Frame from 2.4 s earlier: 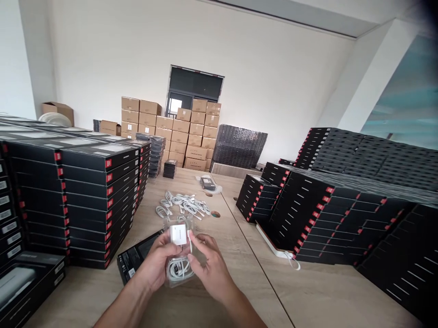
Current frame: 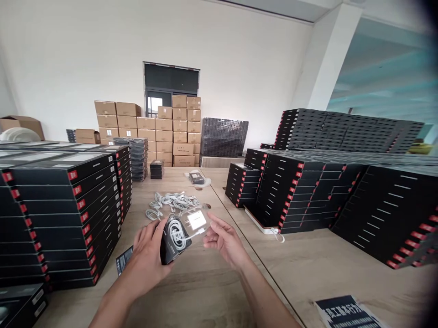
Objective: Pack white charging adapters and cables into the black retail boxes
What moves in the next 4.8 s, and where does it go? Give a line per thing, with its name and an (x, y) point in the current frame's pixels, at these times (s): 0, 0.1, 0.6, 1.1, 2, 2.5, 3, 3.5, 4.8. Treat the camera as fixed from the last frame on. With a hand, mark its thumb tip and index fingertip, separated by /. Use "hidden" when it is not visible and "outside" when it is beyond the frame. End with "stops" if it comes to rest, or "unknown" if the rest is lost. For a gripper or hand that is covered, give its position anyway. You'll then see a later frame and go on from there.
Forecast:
clear plastic tray with white charger and cable: (187, 228) (187, 229) (191, 238) (199, 227) (184, 254) (184, 258) (184, 254) (193, 246) hidden
black retail box with window: (154, 249) (155, 250) (169, 253) (196, 262) (181, 258) (183, 259) (184, 257) (192, 256) outside
left hand: (168, 255)/(169, 218) (168, 257)/(169, 218) (175, 267)/(181, 223) (193, 259)/(176, 217) (175, 240)/(174, 237) (172, 240)/(177, 234) (172, 240)/(178, 229) (181, 241)/(182, 224) outside
right hand: (211, 223)/(207, 212) (211, 224)/(207, 213) (201, 241)/(196, 230) (215, 218)/(207, 214) (202, 232)/(198, 231) (200, 237)/(195, 233) (200, 234)/(195, 231) (211, 222)/(207, 219) (186, 247)/(181, 249)

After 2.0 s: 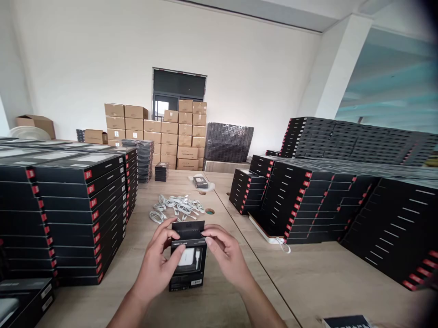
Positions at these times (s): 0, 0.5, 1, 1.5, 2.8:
clear plastic tray with white charger and cable: (189, 259) (190, 263) (189, 259) (198, 251) hidden
black retail box with window: (188, 262) (189, 264) (190, 262) (197, 261) (3, 297)
left hand: (180, 244)/(179, 241) (178, 244)/(183, 238) (178, 244)/(184, 233) (186, 245)/(187, 228) outside/(12, 283)
right hand: (208, 238)/(204, 237) (205, 242)/(201, 238) (206, 240)/(201, 236) (217, 228)/(213, 225) (190, 252)/(184, 254)

